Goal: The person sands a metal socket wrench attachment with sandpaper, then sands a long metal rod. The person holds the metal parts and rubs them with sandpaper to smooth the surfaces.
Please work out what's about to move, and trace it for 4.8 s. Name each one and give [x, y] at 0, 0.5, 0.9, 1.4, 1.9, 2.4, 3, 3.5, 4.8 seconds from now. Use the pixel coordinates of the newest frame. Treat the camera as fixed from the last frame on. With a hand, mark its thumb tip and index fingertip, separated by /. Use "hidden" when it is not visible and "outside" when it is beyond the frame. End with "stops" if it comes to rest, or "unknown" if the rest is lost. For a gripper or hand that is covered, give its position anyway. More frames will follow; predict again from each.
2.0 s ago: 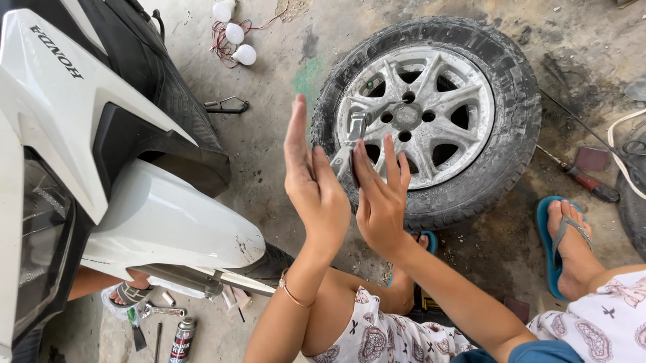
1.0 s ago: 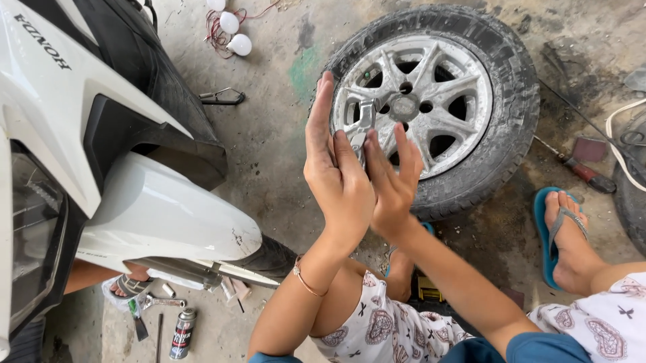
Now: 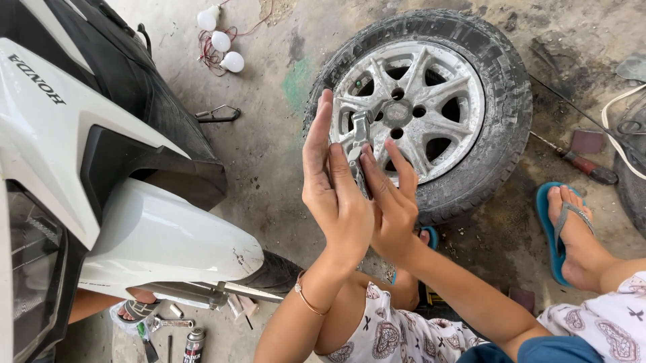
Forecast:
long metal wiper arm with socket end: [356, 161] [363, 156] [374, 157] [367, 163] [359, 166] [353, 168] [350, 159] [346, 165] [362, 161]
folded maroon sandpaper piece: [364, 169] [375, 133] [379, 151] [380, 141] [362, 180] [372, 161] [367, 160] [356, 188] [364, 164]
left hand: [332, 147]/[323, 106] [338, 139]/[335, 98] [356, 144]/[352, 103] [344, 150]/[338, 108] [339, 154]/[332, 114] [331, 151]/[318, 112] [332, 151]/[314, 105] [336, 171]/[309, 108] [348, 156]/[305, 117]
right hand: [373, 184]/[360, 157] [379, 146]/[376, 120] [382, 165]/[372, 140] [382, 155]/[376, 129] [368, 197]/[358, 169] [371, 169]/[369, 143] [374, 167]/[365, 143] [366, 203]/[350, 181] [355, 179]/[352, 186]

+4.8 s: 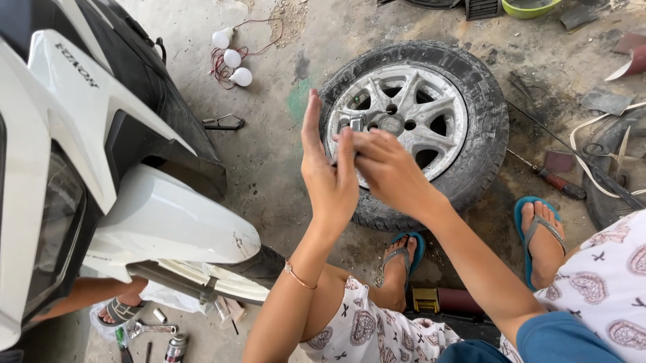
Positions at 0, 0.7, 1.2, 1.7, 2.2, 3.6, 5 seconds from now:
long metal wiper arm with socket end: [355, 141] [460, 106] [448, 228] hidden hidden hidden hidden
folded maroon sandpaper piece: [357, 149] [422, 58] [440, 209] hidden hidden hidden hidden
left hand: [344, 131]/[310, 97] [348, 156]/[297, 119] [360, 149]/[320, 111] [463, 170]/[436, 116] [474, 168]/[472, 150] [502, 202]/[509, 152] [521, 239]/[546, 188]
right hand: [349, 162]/[346, 169] [454, 51]/[426, 46] [450, 221]/[434, 207] [441, 230]/[429, 233] [436, 221]/[426, 218] [461, 235]/[454, 249] [463, 227]/[452, 228]

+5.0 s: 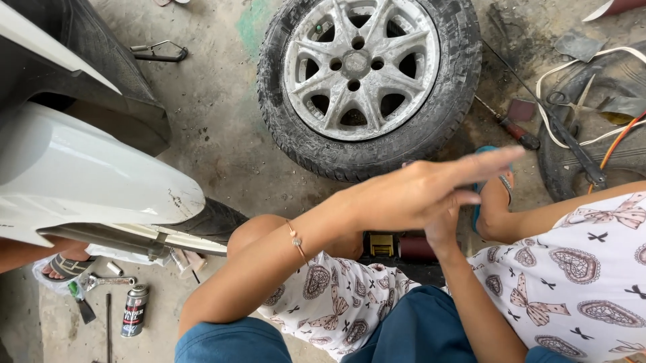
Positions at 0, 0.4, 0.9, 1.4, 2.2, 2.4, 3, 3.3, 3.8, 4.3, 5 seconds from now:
long metal wiper arm with socket end: hidden hidden [411, 159] [399, 139] [402, 152] [406, 150] [509, 61] [402, 86] [349, 129] stops
folded maroon sandpaper piece: hidden hidden [431, 160] [400, 181] [408, 187] [437, 174] [490, 174] [480, 172] [473, 170] [473, 162] [476, 155]
left hand: [476, 204]/[511, 151] [456, 166]/[494, 123] [413, 81]/[404, 96] [383, 47]/[386, 62] [416, 134]/[410, 144] [421, 134]/[414, 144] [538, 74]/[494, 64] [434, 96]/[419, 82] [395, 130]/[393, 103] [408, 139]/[385, 104] [395, 108]/[377, 89]
right hand: [419, 185]/[408, 186] [467, 188]/[456, 173] [437, 168]/[438, 153] [402, 187]/[399, 175] [418, 186]/[415, 180] [443, 178]/[451, 170] [501, 180]/[487, 173] [487, 176]/[477, 167] [483, 171]/[467, 168] [483, 164]/[477, 176] [481, 151]/[483, 153]

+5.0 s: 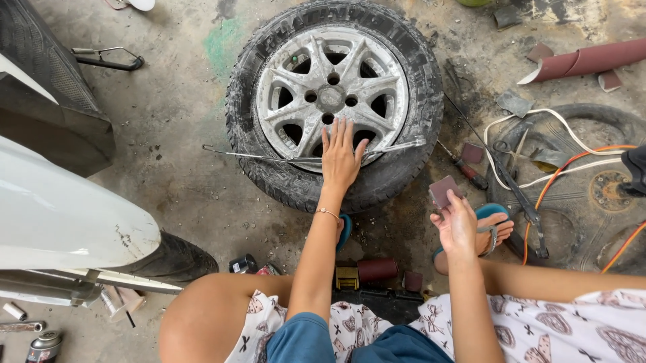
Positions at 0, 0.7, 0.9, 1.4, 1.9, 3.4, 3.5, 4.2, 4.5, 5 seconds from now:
long metal wiper arm with socket end: [319, 159] [299, 149] stops
folded maroon sandpaper piece: [444, 192] [405, 145] [398, 146] [409, 140] [394, 153] [400, 153] [414, 147] [398, 147] [395, 150] [443, 138]
left hand: [370, 142]/[353, 122] [353, 148]/[350, 124] stops
right hand: [449, 189]/[449, 190] [402, 139]/[420, 144] [385, 141]/[405, 145] [405, 134]/[422, 143] [391, 140]/[407, 150] [398, 141]/[411, 151] [403, 139]/[417, 149] [393, 138]/[409, 148] [394, 143]/[408, 151] [444, 130]/[459, 138]

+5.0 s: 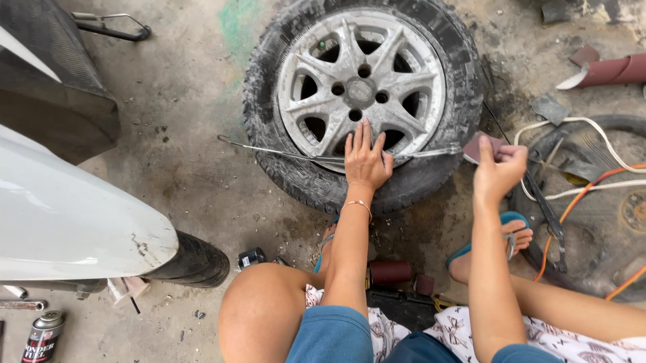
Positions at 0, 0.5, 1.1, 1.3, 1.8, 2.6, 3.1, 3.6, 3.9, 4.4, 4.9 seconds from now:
long metal wiper arm with socket end: [338, 159] [340, 157] [348, 173] [351, 213] [351, 213] [343, 169] [339, 164] [340, 163] [347, 164] [369, 179] [372, 178]
folded maroon sandpaper piece: [481, 149] [453, 154] [560, 114] [555, 135] [530, 117] [460, 166] [441, 164] [436, 167] [431, 165] [496, 154] [458, 166]
left hand: [385, 153]/[384, 133] [385, 153]/[385, 134] [395, 140]/[386, 111] [406, 122]/[383, 88] [370, 13]/outside [413, 154]/[415, 149] [406, 167]/[404, 160] [407, 162]/[403, 160] [409, 158]/[404, 157] [434, 157]/[430, 155] [437, 156]/[433, 159]
right hand: [483, 140]/[500, 150] [450, 145]/[464, 154] [549, 101]/[586, 99] [545, 138]/[568, 126] [522, 130]/[544, 122] [462, 157]/[469, 159] [434, 156]/[442, 156] [433, 158]/[444, 160] [438, 154]/[446, 156] [504, 146]/[506, 143] [462, 151]/[466, 153]

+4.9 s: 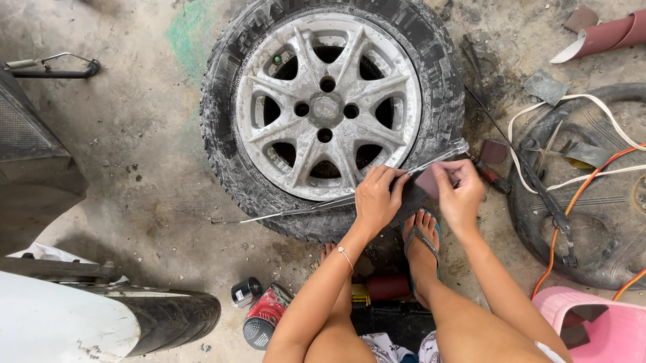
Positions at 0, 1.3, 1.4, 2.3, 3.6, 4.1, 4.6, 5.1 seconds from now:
folded maroon sandpaper piece: [432, 180] [433, 175] [426, 179] [449, 168] [436, 171] [436, 173] [445, 167] [437, 173]
right hand: [435, 163]/[440, 165] [435, 159]/[441, 165] [423, 164]/[430, 168] [454, 151]/[461, 158] [439, 154]/[459, 165] [439, 157]/[457, 175] [447, 150]/[465, 165] [437, 155]/[457, 167]

